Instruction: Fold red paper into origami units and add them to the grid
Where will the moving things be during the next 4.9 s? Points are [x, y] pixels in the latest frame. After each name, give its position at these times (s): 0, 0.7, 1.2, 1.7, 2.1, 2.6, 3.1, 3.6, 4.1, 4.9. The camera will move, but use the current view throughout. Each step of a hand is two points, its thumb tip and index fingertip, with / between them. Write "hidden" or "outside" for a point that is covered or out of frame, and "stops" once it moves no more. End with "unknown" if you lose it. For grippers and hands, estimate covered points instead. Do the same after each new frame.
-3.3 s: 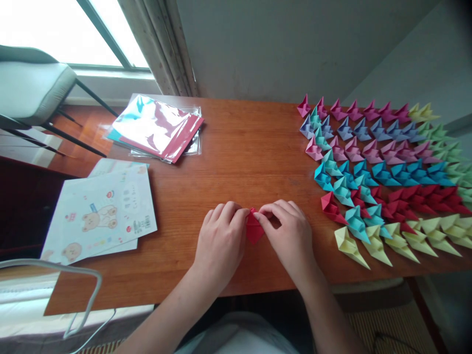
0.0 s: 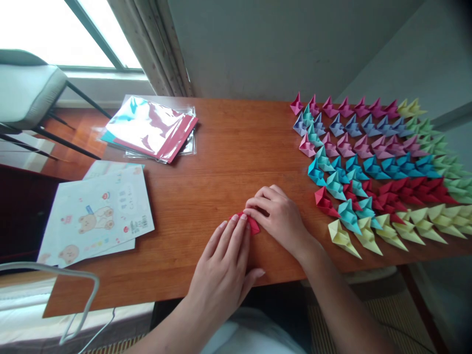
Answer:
red folded origami paper: [250, 222] [247, 222] [247, 223] [247, 221] [247, 220] [239, 236] [253, 228] [253, 226] [254, 225] [252, 219]
left hand: [265, 269]/[251, 226] [257, 265]/[246, 225] [247, 256]/[245, 224] [248, 258]/[249, 224] [244, 244]/[250, 218] [241, 234]/[237, 233] [234, 238]/[249, 226] [242, 241]/[254, 227] [255, 242]/[254, 231] [245, 226]/[247, 227]
right hand: [246, 209]/[247, 211] [247, 218]/[247, 211] [257, 226]/[253, 210] [251, 226]/[253, 228] [253, 241]/[249, 222] [252, 237]/[248, 232] [260, 221]/[254, 215] [261, 221]/[255, 218] [262, 236]/[258, 225] [267, 225]/[262, 227]

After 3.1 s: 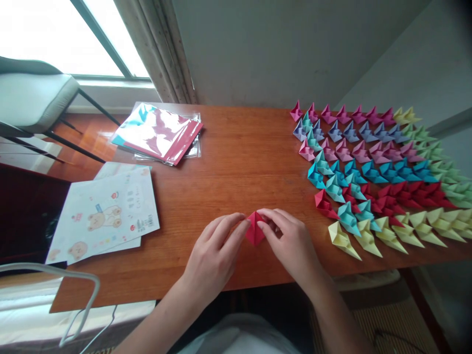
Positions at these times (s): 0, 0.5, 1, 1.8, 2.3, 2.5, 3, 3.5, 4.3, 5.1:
red folded origami paper: [255, 228] [255, 226] [256, 225] [254, 220] stops
left hand: [237, 237]/[252, 225] [245, 241]/[256, 228] [256, 241]/[256, 231] [248, 226]/[249, 228] [248, 224]/[249, 227] [247, 223]/[244, 226] [246, 222]/[243, 227] [243, 219]/[239, 225] [246, 218]/[243, 219] [245, 221]/[250, 216]
right hand: [262, 221]/[256, 215] [263, 221]/[257, 218] [264, 236]/[260, 225] [268, 226]/[264, 227] [267, 222]/[262, 225] [268, 222]/[262, 224] [268, 222]/[262, 224] [262, 218]/[264, 223] [259, 220]/[262, 218] [262, 224]/[259, 220]

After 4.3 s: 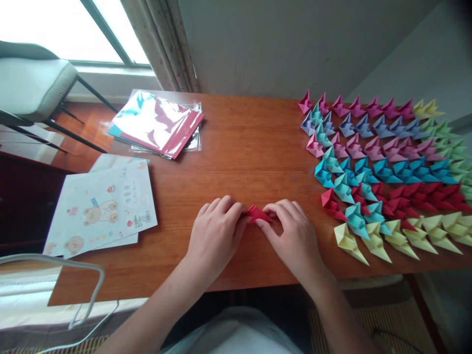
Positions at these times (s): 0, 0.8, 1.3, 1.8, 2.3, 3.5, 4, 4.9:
red folded origami paper: [256, 214] [254, 218] [259, 231] [256, 209] [257, 211] [253, 207] [255, 212] [264, 230]
left hand: [247, 216]/[244, 217] [245, 220]/[252, 215] [257, 230]/[260, 228] [255, 213]/[254, 219] [256, 214]/[256, 218] [253, 213]/[252, 219] [258, 219]/[256, 225] [264, 229]/[259, 242]
right hand: [260, 219]/[264, 217] [263, 223]/[260, 219] [268, 227]/[258, 226] [259, 224]/[256, 216] [259, 225]/[250, 221] [262, 221]/[257, 226] [261, 218]/[259, 222] [268, 209]/[266, 217]

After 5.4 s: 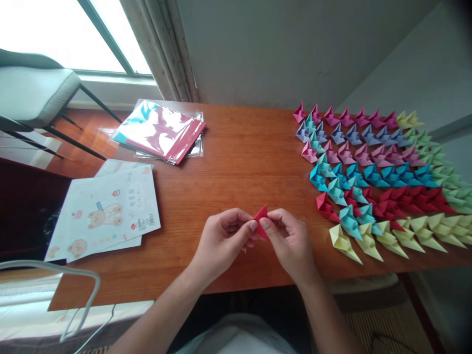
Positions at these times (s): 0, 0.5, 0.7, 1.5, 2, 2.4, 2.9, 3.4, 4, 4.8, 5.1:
left hand: [261, 222]/[257, 231] [255, 217]/[256, 224] [257, 216]/[258, 224] [252, 222]/[260, 218] [260, 231]/[263, 212] [250, 230]/[262, 211] [261, 223]/[261, 209] [262, 228]/[260, 214] [263, 228]/[262, 231] [264, 230]/[266, 236] [255, 217]/[257, 220]
right hand: [262, 221]/[260, 226] [268, 219]/[261, 233] [264, 220]/[258, 224] [267, 223]/[261, 220] [269, 224]/[262, 217] [270, 226]/[260, 216] [269, 226]/[259, 214] [262, 225]/[262, 217] [264, 227]/[262, 225] [262, 222]/[256, 225] [280, 211]/[269, 209]

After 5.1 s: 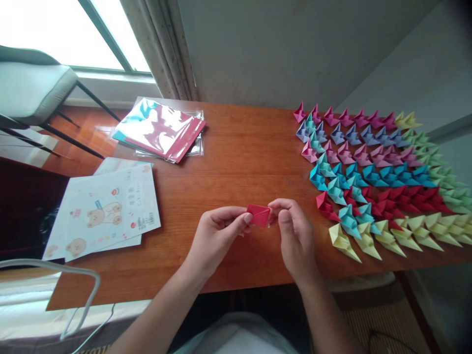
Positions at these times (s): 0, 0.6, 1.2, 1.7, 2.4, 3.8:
left hand: [255, 216]/[257, 219] [264, 230]/[263, 230] [263, 224]/[258, 231] [256, 220]/[254, 237] [249, 228]/[254, 227] [250, 225]/[249, 229]
right hand: [280, 210]/[269, 208] [264, 218]/[260, 223] [259, 214]/[254, 220] [260, 219]/[256, 214] [260, 227]/[253, 222] [261, 223]/[258, 227]

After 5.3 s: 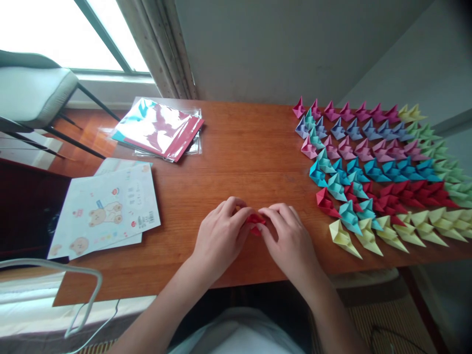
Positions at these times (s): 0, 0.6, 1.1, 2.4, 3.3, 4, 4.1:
red folded origami paper: [255, 223] [260, 219] [264, 223] [263, 217] [264, 224] [262, 216] [262, 216]
left hand: [251, 220]/[254, 216] [263, 226]/[258, 222] [268, 233]/[263, 232] [265, 223]/[261, 227] [267, 228]/[262, 229] [264, 223]/[259, 226] [264, 224]/[259, 227]
right hand: [261, 223]/[257, 217] [264, 222]/[260, 221] [263, 224]/[260, 226] [261, 215]/[260, 220] stops

